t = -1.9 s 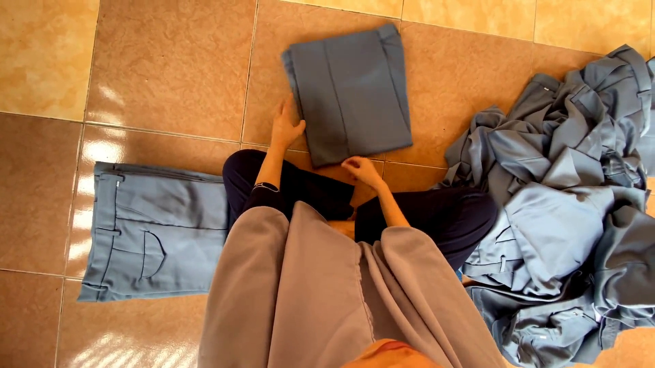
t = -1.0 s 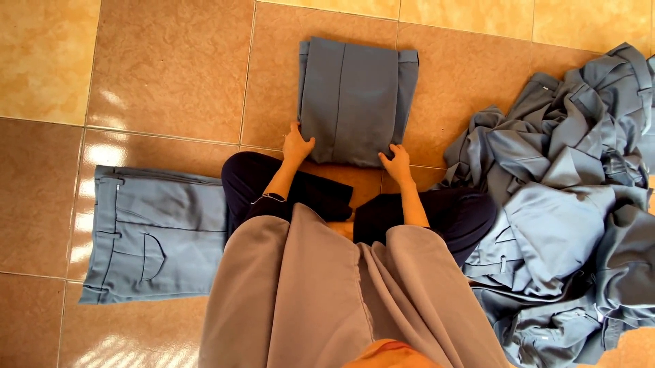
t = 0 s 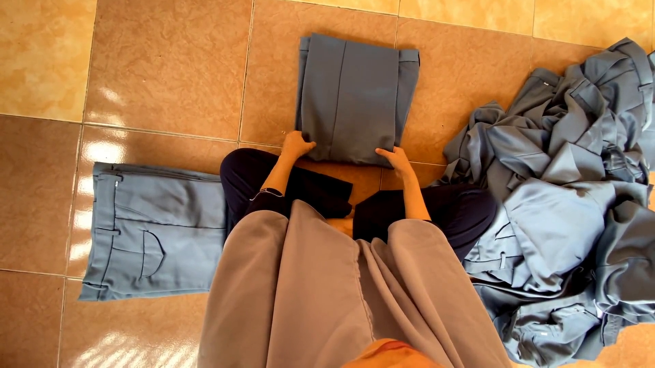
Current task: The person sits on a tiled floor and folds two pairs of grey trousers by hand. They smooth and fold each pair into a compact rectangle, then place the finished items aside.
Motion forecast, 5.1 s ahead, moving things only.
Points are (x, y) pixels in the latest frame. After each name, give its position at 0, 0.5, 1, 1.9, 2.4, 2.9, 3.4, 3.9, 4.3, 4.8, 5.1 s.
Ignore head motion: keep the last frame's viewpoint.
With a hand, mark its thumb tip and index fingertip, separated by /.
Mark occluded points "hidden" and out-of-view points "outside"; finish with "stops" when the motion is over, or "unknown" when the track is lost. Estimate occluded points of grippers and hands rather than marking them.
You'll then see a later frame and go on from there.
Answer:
folded grey trousers: (353, 99) (354, 104) (352, 106) (427, 65) (376, 101) (373, 100) (359, 99) stops
left hand: (316, 145)/(303, 137) (317, 148)/(306, 143) (314, 144)/(293, 140) (399, 129)/(401, 131) (318, 125)/(314, 124) (320, 134)/(311, 129) (307, 128)/(304, 131) (312, 130)/(303, 132) (308, 128)/(305, 131) (333, 138)/(314, 136) (332, 135)/(317, 136)
right hand: (373, 149)/(376, 145) (377, 155)/(379, 152) (386, 150)/(404, 148) (389, 103)/(401, 78) (324, 156)/(324, 143) (398, 151)/(413, 146) (393, 146)/(405, 137) (394, 148)/(402, 147) (397, 147)/(403, 144) (381, 150)/(391, 149) (387, 142)/(396, 144)

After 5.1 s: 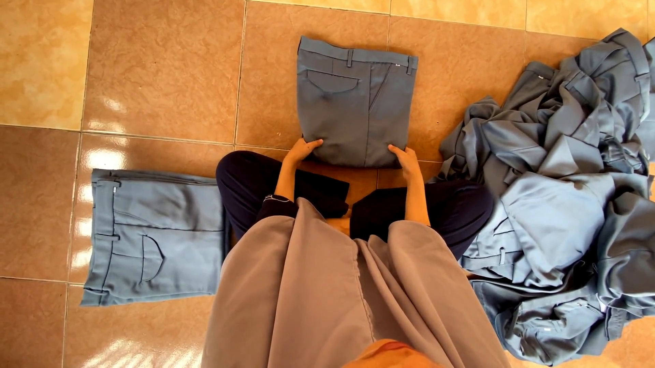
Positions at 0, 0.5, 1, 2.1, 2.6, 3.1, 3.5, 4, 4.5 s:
folded grey trousers: (354, 104) (355, 110) (356, 110) (345, 129) (241, 123) (123, 207) (147, 249) (146, 245) (153, 242)
left hand: (330, 137)/(315, 138) (311, 133)/(302, 137) (315, 138)/(299, 123) (295, 110)/(293, 119) (157, 146)/(170, 150) (52, 286)/(77, 282) (128, 294)/(157, 291) (172, 284)/(171, 287) (122, 291)/(146, 292)
right hand: (384, 143)/(394, 144) (398, 145)/(401, 146) (386, 147)/(396, 142) (394, 118)/(399, 118) (299, 87)/(310, 76) (162, 142)/(163, 127) (176, 194)/(179, 187) (196, 192)/(204, 184) (196, 187)/(200, 178)

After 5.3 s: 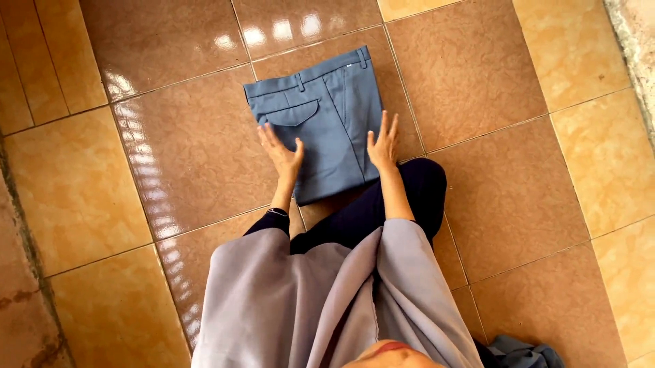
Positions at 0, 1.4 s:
left hand: (298, 140)/(265, 122) (340, 141)/(323, 120)
right hand: (370, 132)/(386, 109) (360, 141)/(371, 119)

